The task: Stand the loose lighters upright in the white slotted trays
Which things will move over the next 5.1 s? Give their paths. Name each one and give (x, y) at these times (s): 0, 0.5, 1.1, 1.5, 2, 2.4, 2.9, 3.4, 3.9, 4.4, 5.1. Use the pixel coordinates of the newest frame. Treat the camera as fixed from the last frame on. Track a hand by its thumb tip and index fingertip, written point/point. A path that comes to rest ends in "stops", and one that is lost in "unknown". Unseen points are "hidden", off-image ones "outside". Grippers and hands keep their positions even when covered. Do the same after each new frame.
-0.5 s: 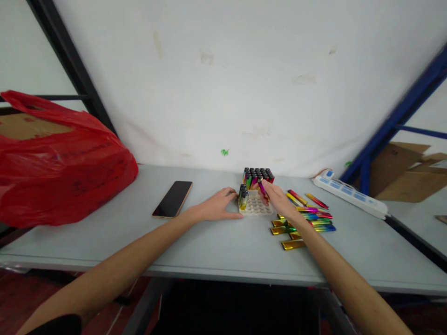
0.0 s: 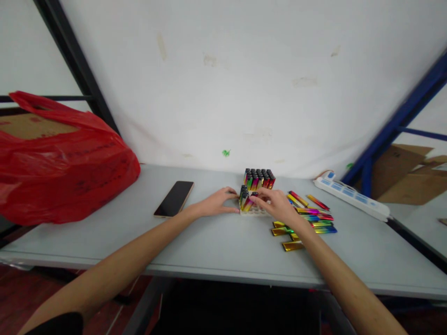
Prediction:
blue and gold lighter: (283, 199) (283, 199) (283, 199) (282, 199) (280, 184) (272, 184) (269, 190) (256, 197) (251, 195) stops
silver and gold lighter: (294, 200) (294, 200) (294, 200) (294, 200) (294, 200) (294, 200) (294, 200) (294, 200) (294, 200) (288, 196) (289, 183)
right hand: (249, 197)/(252, 202) (243, 205)/(247, 208) (280, 185)/(282, 192) (281, 201)/(281, 201) (277, 177)/(277, 185) (266, 179)/(270, 190) (259, 184)/(267, 198) (252, 190)/(259, 199) (248, 196)/(252, 200) (283, 192)/(284, 192) (279, 182)/(286, 183)

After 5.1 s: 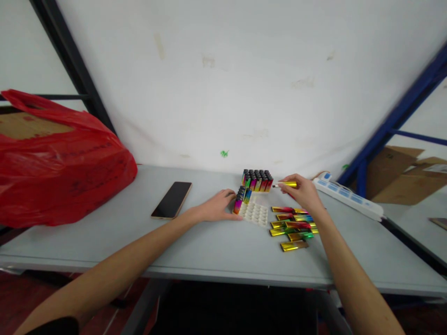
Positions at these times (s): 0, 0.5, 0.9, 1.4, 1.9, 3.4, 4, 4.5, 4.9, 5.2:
silver and gold lighter: (286, 184) (273, 187) (264, 192) (264, 191) (263, 189) (246, 200) stops
red and gold lighter: (296, 199) (296, 199) (296, 199) (296, 199) (296, 199) hidden (295, 198) (283, 185) (275, 190) (264, 190)
right hand: (277, 183)/(283, 184) (267, 182)/(267, 187) (256, 189)/(269, 202) (256, 189)/(268, 201) (257, 188)/(264, 198) (267, 182)/(269, 196) (295, 194)/(295, 194) (278, 183)/(280, 179) (269, 180)/(268, 186) (260, 184)/(262, 193)

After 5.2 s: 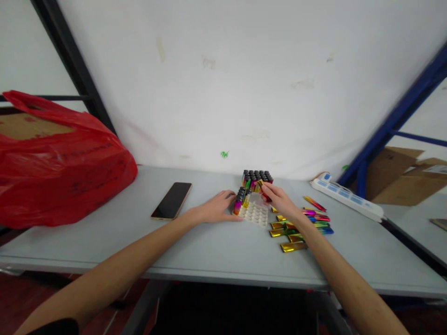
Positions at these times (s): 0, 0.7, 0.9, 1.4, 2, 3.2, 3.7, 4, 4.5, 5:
red and gold lighter: (264, 191) (267, 191) (266, 190) (266, 194) (257, 204) (245, 204) stops
red and gold lighter: (315, 203) (315, 203) (315, 203) (315, 203) (315, 203) (315, 203) (315, 203) (302, 196) (282, 184) (268, 187)
right hand: (260, 185)/(263, 193) (260, 185)/(262, 194) (259, 184)/(262, 195) (256, 188)/(265, 201) (251, 194)/(260, 203) (260, 188)/(269, 209) (304, 179)/(306, 191) unknown

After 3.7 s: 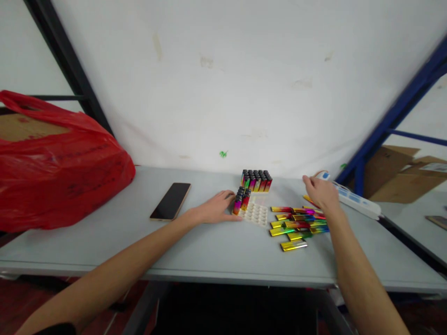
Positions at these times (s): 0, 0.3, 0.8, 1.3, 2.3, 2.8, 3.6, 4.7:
red and gold lighter: (309, 199) (299, 193) (281, 183) (267, 187) (250, 206) (244, 207) stops
red and gold lighter: (282, 209) (282, 209) (282, 209) hidden hidden hidden (281, 209) (270, 187)

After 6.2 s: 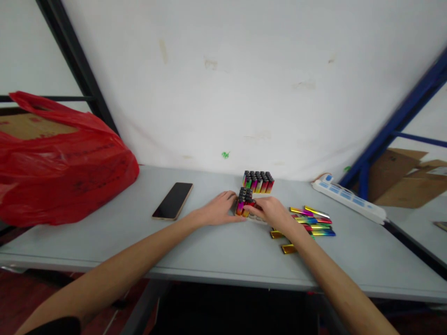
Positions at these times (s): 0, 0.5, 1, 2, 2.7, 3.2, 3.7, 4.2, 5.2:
red and gold lighter: (250, 207) (247, 209) (238, 205) stops
magenta and gold lighter: (302, 211) (302, 211) (300, 210) (269, 179) (265, 185) (265, 188) (262, 187) (252, 196) (248, 196)
right hand: (243, 207)/(254, 213) (243, 208)/(254, 214) (299, 213)/(300, 210) (263, 177)/(268, 188) (256, 182)/(261, 194) (252, 186)/(262, 199) (254, 186)/(260, 197) (248, 193)/(254, 200) (305, 189)/(307, 200)

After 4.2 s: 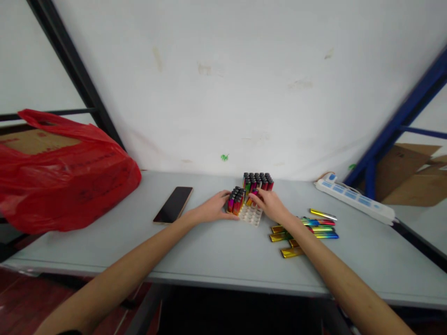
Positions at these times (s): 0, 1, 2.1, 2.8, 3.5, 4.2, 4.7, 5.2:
silver and gold lighter: (323, 214) (323, 214) (264, 186) (261, 190) (251, 202) stops
right hand: (248, 195)/(254, 202) (305, 191)/(308, 201) (261, 176)/(261, 182) (254, 189)/(265, 200) (249, 195)/(258, 204) (254, 190)/(261, 208) (277, 181)/(280, 207) (307, 205)/(309, 213)

